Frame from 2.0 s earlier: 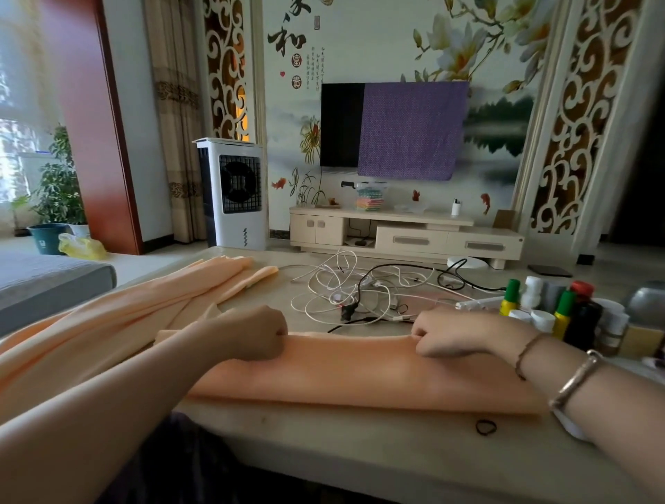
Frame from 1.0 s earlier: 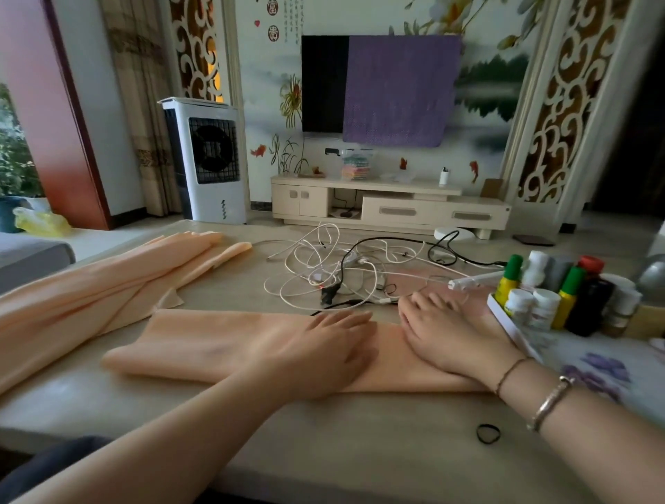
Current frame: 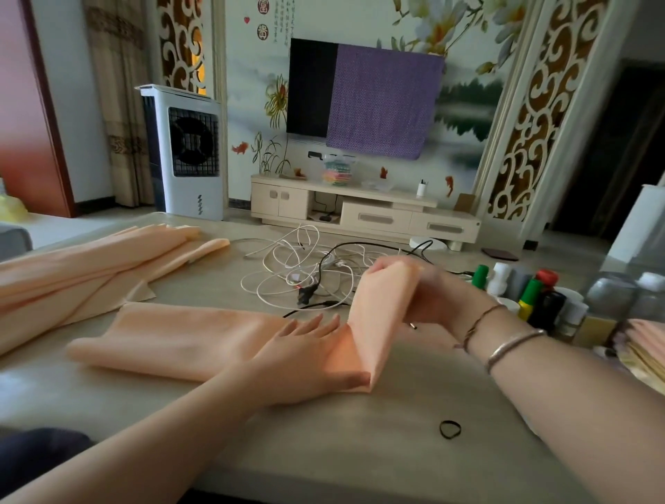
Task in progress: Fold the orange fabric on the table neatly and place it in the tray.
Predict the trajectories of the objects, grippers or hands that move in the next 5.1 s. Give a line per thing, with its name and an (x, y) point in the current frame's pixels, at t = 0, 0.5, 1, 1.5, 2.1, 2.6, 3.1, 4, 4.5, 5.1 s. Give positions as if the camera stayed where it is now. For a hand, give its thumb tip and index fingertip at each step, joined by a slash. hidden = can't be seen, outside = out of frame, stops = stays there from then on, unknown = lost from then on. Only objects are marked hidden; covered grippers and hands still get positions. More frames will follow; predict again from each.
orange fabric cloth: (265, 341) (242, 346) (227, 350) (200, 348) (220, 337) (294, 343) (315, 352) (440, 234) outside outside
left hand: (365, 377)/(351, 318) (276, 272)/(267, 308) (242, 308)/(240, 301) (152, 322)/(90, 306) (226, 267)/(221, 260) (294, 286)/(292, 284) (316, 343)/(315, 307) (393, 270)/(400, 277) (603, 248)/(606, 258) outside
right hand: (366, 273)/(368, 286) (309, 291)/(301, 309) (260, 337)/(262, 309) (234, 355)/(251, 312) (228, 355)/(242, 315) (331, 286)/(343, 308) (348, 320)/(352, 298) (443, 221)/(441, 230) outside/(651, 286) outside

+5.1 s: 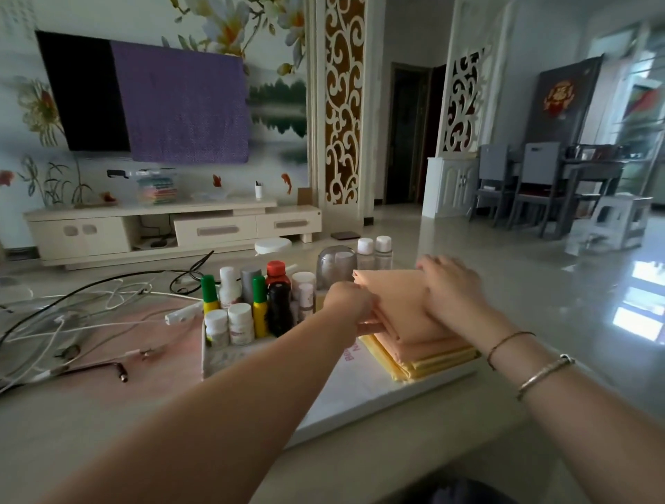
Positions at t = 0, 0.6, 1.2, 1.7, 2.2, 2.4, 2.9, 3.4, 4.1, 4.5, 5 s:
orange fabric cloth: (403, 301) (419, 300) stops
left hand: (376, 303)/(372, 294) (270, 317)/(281, 309) outside outside outside outside outside outside outside outside outside
right hand: (429, 284)/(417, 267) (311, 260)/(304, 240) outside outside outside outside outside outside/(12, 312) (39, 319)/(43, 324) outside outside

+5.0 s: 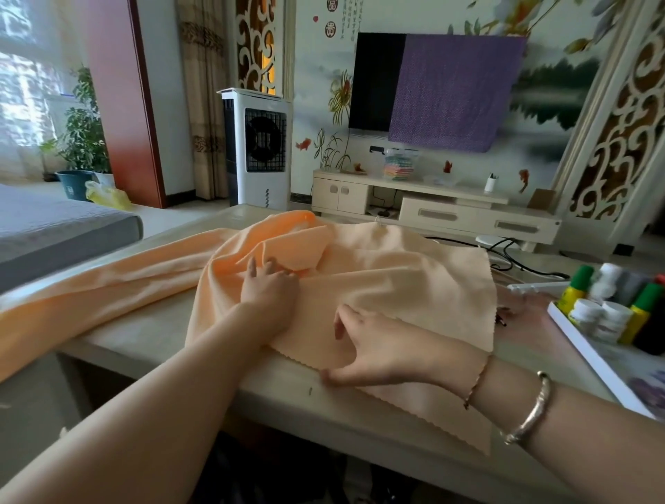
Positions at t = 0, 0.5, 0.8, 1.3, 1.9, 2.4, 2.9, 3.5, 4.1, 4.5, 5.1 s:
orange fabric cloth: (384, 307) (358, 280) (393, 265) (420, 272) (442, 227) (426, 312) (412, 313) (403, 308) (423, 311) (420, 309) (392, 307)
orange fabric cloth: (244, 275) (213, 275) (216, 266) stops
left hand: (291, 287)/(298, 271) (259, 281)/(264, 277) (370, 325)/(355, 256) (318, 267)/(318, 255) (328, 173)/(340, 172) (314, 288)/(289, 275) (314, 260)/(309, 260) (316, 243)/(303, 240) (310, 249)/(299, 237) (302, 291)/(308, 285) (269, 279)/(274, 292)
right hand: (319, 376)/(338, 338) (405, 300)/(392, 293) (445, 259)/(446, 250) (494, 290)/(479, 273) (507, 254)/(503, 253) (496, 283)/(508, 291) (474, 269)/(467, 271) (446, 268)/(451, 264) (378, 279)/(383, 271) (381, 284)/(386, 262) (378, 290)/(386, 263)

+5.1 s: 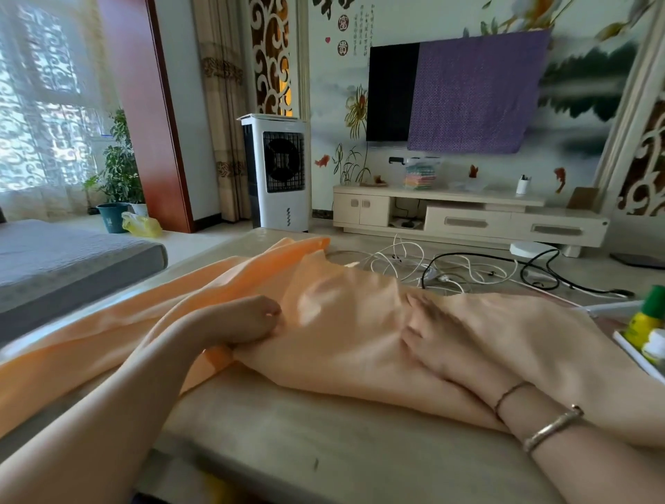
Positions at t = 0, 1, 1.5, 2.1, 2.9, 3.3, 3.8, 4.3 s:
orange fabric cloth: (416, 348) (464, 348) (410, 347) (411, 349) (398, 348) (390, 347) (395, 350) (403, 350)
left hand: (277, 315)/(283, 328) (407, 268)/(385, 285) (278, 291)/(268, 286) (321, 283)/(322, 300) (300, 323)/(308, 304) (285, 311)/(292, 282) (297, 302)/(307, 287) (448, 332)/(425, 295)
right hand: (400, 323)/(408, 289) (396, 318)/(403, 303) (390, 316)/(384, 281) (384, 317)/(381, 296) (374, 315)/(380, 286) (368, 312)/(372, 288) (399, 310)/(401, 286) (585, 349)/(606, 335)

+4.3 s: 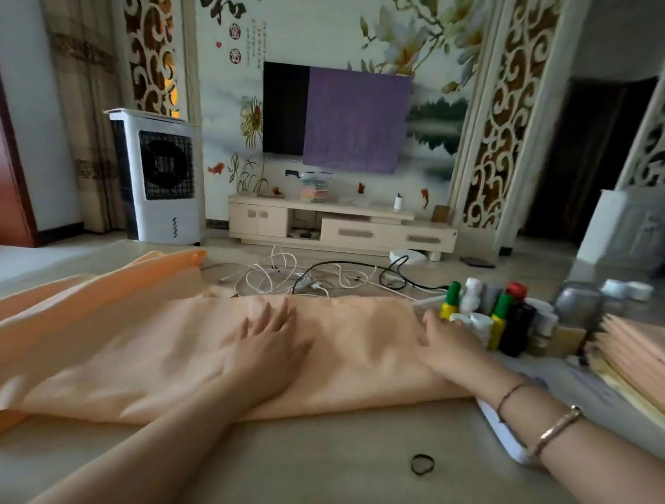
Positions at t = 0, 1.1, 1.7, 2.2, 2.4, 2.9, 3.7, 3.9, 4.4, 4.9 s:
orange fabric cloth: (270, 358) (274, 361) (270, 356) (268, 392) (263, 405) (265, 390) (251, 389) (250, 389) (216, 391) (228, 393)
left hand: (310, 336)/(293, 303) (267, 317)/(258, 296) (188, 411)/(242, 356) (148, 354)/(160, 370) (149, 374)/(138, 389) (163, 350)/(158, 354) (355, 406)/(344, 356) (360, 413)/(346, 357) (358, 412)/(337, 368) (267, 343)/(249, 350)
right hand: (412, 336)/(427, 323) (412, 320)/(409, 297) (359, 393)/(328, 368) (381, 350)/(376, 361) (361, 357)/(368, 365) (347, 343)/(356, 346) (350, 337)/(387, 356) (371, 342)/(391, 349) (322, 319)/(327, 328) (299, 329)/(297, 332)

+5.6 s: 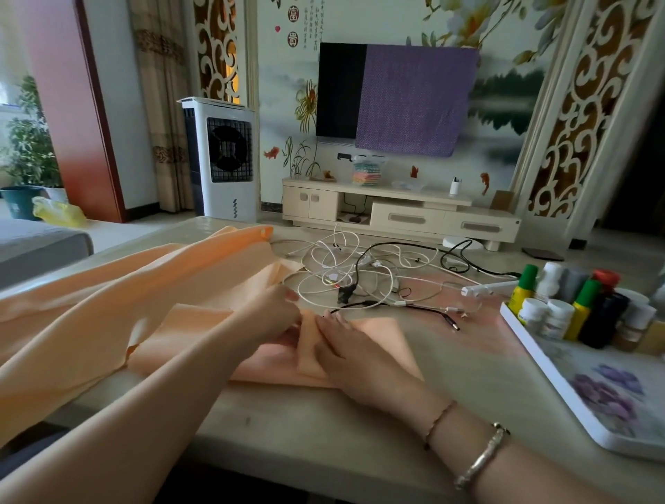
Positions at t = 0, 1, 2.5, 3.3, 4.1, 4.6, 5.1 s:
orange fabric cloth: (291, 351) (282, 341) (371, 354) (540, 279) outside outside outside
left hand: (293, 319)/(301, 298) (271, 295)/(272, 289) (373, 343)/(373, 311) (531, 240)/(534, 226) outside outside (357, 274)/(369, 282)
right hand: (316, 340)/(315, 311) (304, 356)/(306, 314) (395, 337)/(419, 317) (600, 234)/(606, 219) outside outside (419, 263)/(406, 251)

